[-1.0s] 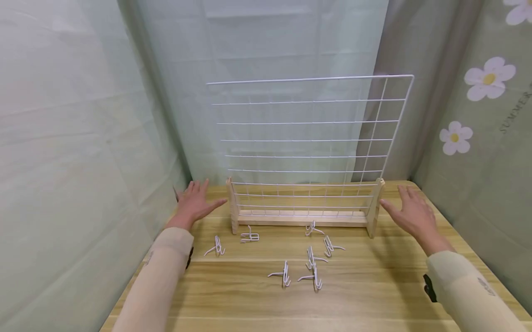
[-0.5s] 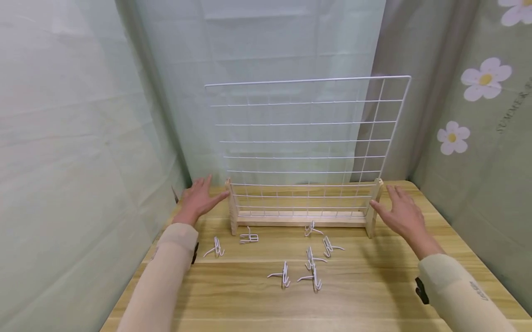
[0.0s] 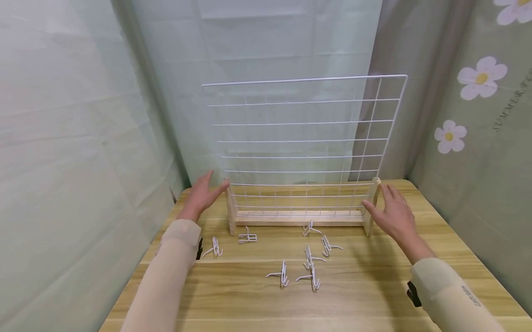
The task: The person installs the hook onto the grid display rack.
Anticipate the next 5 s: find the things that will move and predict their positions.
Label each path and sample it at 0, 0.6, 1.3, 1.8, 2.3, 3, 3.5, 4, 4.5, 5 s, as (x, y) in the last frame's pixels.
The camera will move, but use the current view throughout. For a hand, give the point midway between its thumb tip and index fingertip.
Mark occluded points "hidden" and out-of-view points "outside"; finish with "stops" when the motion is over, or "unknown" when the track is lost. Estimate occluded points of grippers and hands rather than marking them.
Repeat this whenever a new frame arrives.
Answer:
white wire hook: (313, 278) (313, 278) (313, 278) (313, 278) (313, 278) (313, 278) (313, 278) (313, 275) (316, 264) (318, 256)
right hand: (366, 192) (360, 191) (345, 203) (335, 215) (328, 225) (314, 250) (306, 271) (308, 274) (317, 259) (323, 245)

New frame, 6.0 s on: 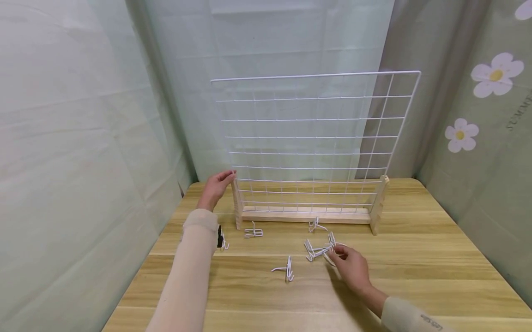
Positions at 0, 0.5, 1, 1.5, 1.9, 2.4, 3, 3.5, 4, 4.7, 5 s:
white wire hook: (323, 252) (323, 252) (323, 252) (323, 252) (322, 252) (322, 248) (324, 240) (328, 227) (354, 213) (366, 200) (366, 195)
right hand: (322, 251) (318, 256) (316, 256) (318, 255) (317, 256) (316, 253) (316, 244) (323, 230) (347, 216) (358, 204) (358, 198)

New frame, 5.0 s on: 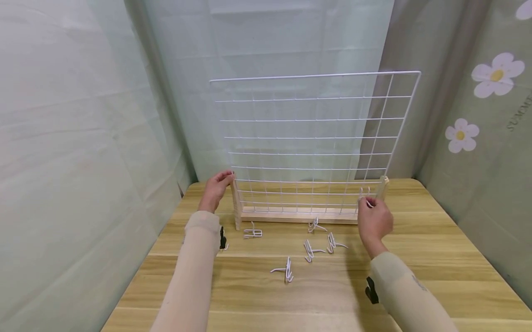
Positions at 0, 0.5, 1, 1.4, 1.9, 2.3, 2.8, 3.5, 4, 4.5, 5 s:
white wire hook: (366, 196) (363, 189) (360, 186) (359, 187) (357, 190) stops
right hand: (357, 199) (355, 191) (353, 190) (351, 191) (350, 195) (351, 197) (350, 201) (341, 209) (334, 210) (322, 216) (306, 226)

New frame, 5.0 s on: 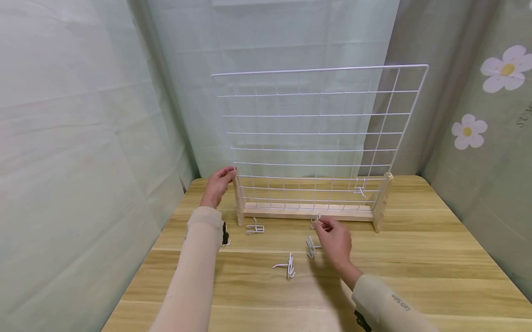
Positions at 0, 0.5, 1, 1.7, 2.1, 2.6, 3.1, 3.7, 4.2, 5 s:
white wire hook: (289, 266) (289, 266) (289, 266) (289, 265) (289, 257) (289, 253) stops
right hand: (308, 223) (298, 234) (287, 253) (281, 271) (288, 257) (294, 243) (284, 255) stops

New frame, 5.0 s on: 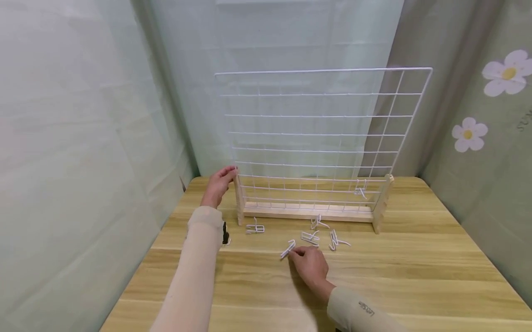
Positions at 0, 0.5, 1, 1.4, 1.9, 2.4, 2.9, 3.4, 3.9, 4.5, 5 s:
white wire hook: (288, 250) (288, 250) (294, 237) (309, 223) (334, 205) (346, 194) (346, 188) (343, 186) (341, 188) stops
right hand: (281, 253) (281, 253) (286, 240) (302, 226) (326, 209) (338, 197) (338, 190) (335, 189) (332, 191) (332, 196) (332, 203)

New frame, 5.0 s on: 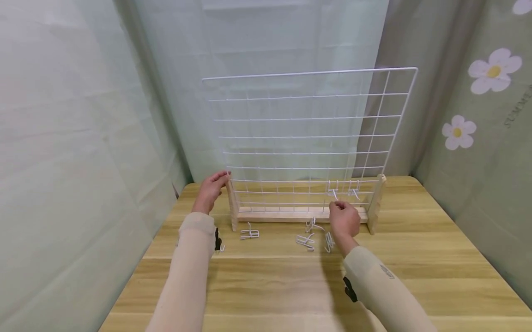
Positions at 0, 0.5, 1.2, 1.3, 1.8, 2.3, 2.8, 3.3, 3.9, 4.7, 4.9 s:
right hand: (325, 205) (326, 212) (333, 224) (333, 228) (328, 240) (325, 244) (323, 245) (324, 246) (324, 244) (322, 242) (319, 241)

